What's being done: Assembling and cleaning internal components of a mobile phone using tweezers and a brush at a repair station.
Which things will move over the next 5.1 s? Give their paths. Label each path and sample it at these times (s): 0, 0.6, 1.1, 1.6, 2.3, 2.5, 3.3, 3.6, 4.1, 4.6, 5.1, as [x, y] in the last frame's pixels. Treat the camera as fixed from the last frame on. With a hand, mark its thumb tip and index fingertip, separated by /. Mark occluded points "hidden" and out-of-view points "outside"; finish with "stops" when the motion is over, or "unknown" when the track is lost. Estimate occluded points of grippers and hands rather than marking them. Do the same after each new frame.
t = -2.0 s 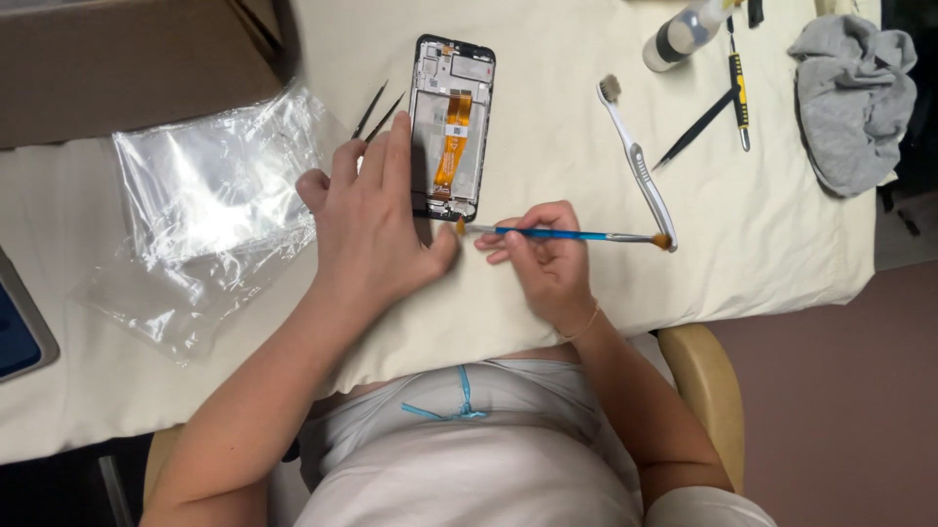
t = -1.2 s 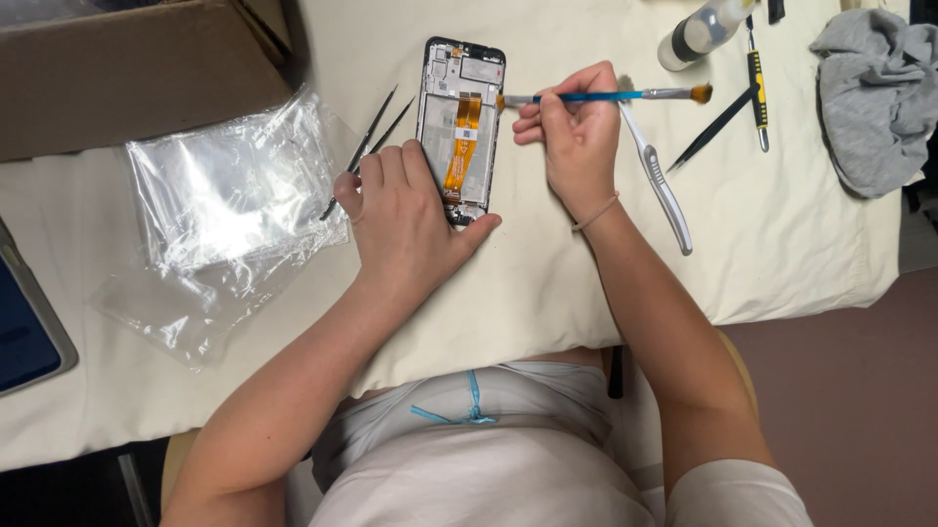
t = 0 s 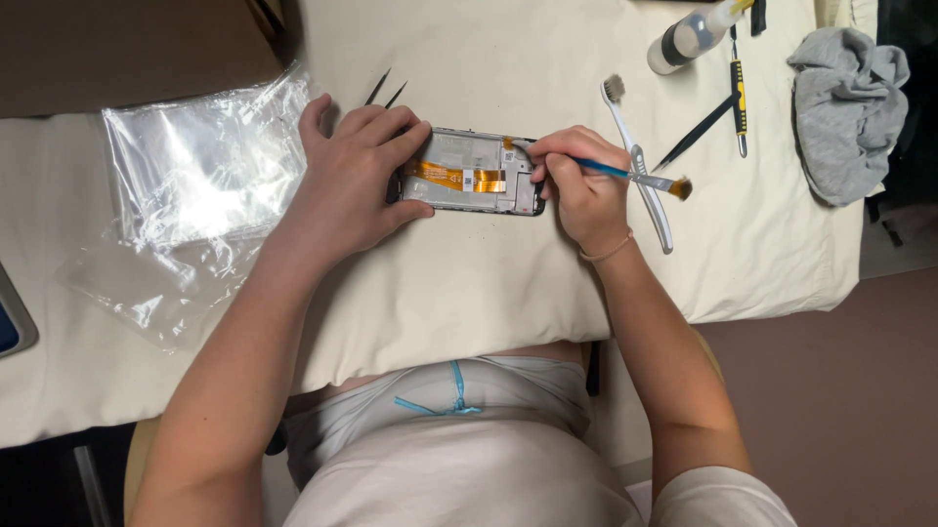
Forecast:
phone screen assembly with orange flex cable: [466, 171] [468, 173] [469, 172] [467, 168] [500, 152] [503, 158] [505, 158] [504, 157] [503, 157] [503, 155] [462, 207]
blue double-ended brush: [598, 165] [620, 163] [639, 191] [628, 211] [637, 210] [636, 210] [548, 257] [503, 272] [640, 201] [642, 169] [551, 219]
black tweezers: [369, 108] [369, 108] [369, 108] [356, 107] [328, 147] stops
left hand: [431, 214]/[431, 126] [431, 217]/[425, 137] [430, 220]/[425, 140] [432, 219]/[410, 121] [436, 202]/[431, 147] [424, 209]/[435, 162] [422, 211]/[437, 174] [426, 212]/[422, 184] [422, 213]/[417, 186] [457, 243]/[464, 142] [466, 271]/[471, 143]
right hand: [552, 151]/[529, 156] [583, 151]/[556, 154] [596, 186]/[573, 191] [590, 195]/[569, 201] [622, 174]/[614, 156] [617, 172]/[605, 156] [519, 219]/[501, 202] [471, 239]/[449, 221] [614, 162]/[594, 152] [633, 130]/[623, 108] [458, 211]/[511, 235]

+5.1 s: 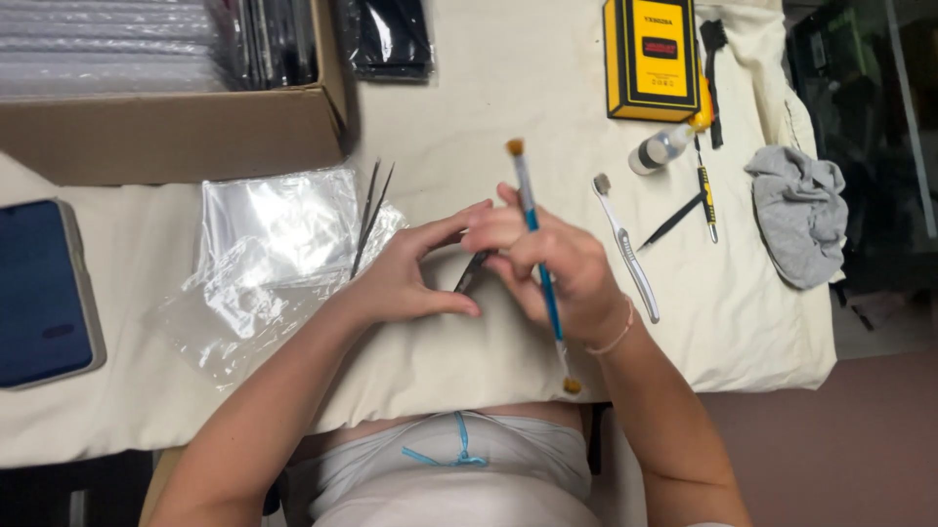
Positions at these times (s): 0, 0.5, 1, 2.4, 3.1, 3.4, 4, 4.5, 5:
phone screen assembly with orange flex cable: [475, 263] [473, 257] [475, 260] [448, 241] [445, 224] [436, 215] [421, 221] [408, 220] [404, 223]
blue double-ended brush: [544, 269] [663, 292] [648, 280] [598, 217] [570, 263] [558, 301] [575, 310] [592, 315] [583, 321]
left hand: [475, 316]/[484, 215] [475, 326]/[492, 214] [477, 335]/[496, 218] [422, 206]/[472, 226] [412, 197]/[458, 207] [400, 197]/[453, 200] [372, 184]/[441, 185] [344, 196]/[424, 185] [352, 200]/[419, 185]
right hand: [473, 261]/[512, 281] [627, 273]/[555, 262] [576, 279]/[521, 293] [563, 190]/[529, 178] [526, 232]/[497, 232] [516, 271]/[491, 272] [550, 289]/[519, 287] [536, 280]/[539, 278] [522, 282]/[526, 284]

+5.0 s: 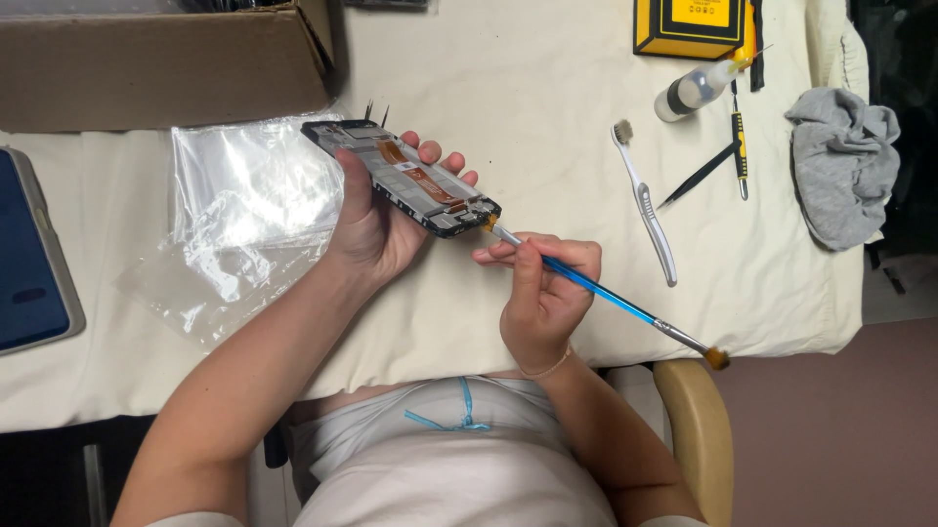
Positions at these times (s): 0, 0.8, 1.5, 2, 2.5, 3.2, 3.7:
phone screen assembly with orange flex cable: [400, 177] [393, 183] [501, 170] [485, 190] [489, 167] [496, 164] [501, 160]
blue double-ended brush: [599, 290] [610, 268] [583, 172] stops
white and gray toothbrush: [643, 199] [643, 199] [643, 199] [648, 206] [531, 216] [527, 186] [546, 182]
left hand: [340, 150]/[416, 134] [325, 171]/[415, 124] [516, 217]/[472, 124] [477, 263]/[464, 142] [449, 223]/[418, 134] [454, 223]/[416, 145] [461, 222]/[419, 157]
right hand: [532, 245]/[536, 248] [540, 230]/[544, 230] [586, 195]/[614, 216] [638, 220]/[653, 212] [542, 242]/[554, 201] [532, 223]/[529, 171] [542, 213]/[535, 161]

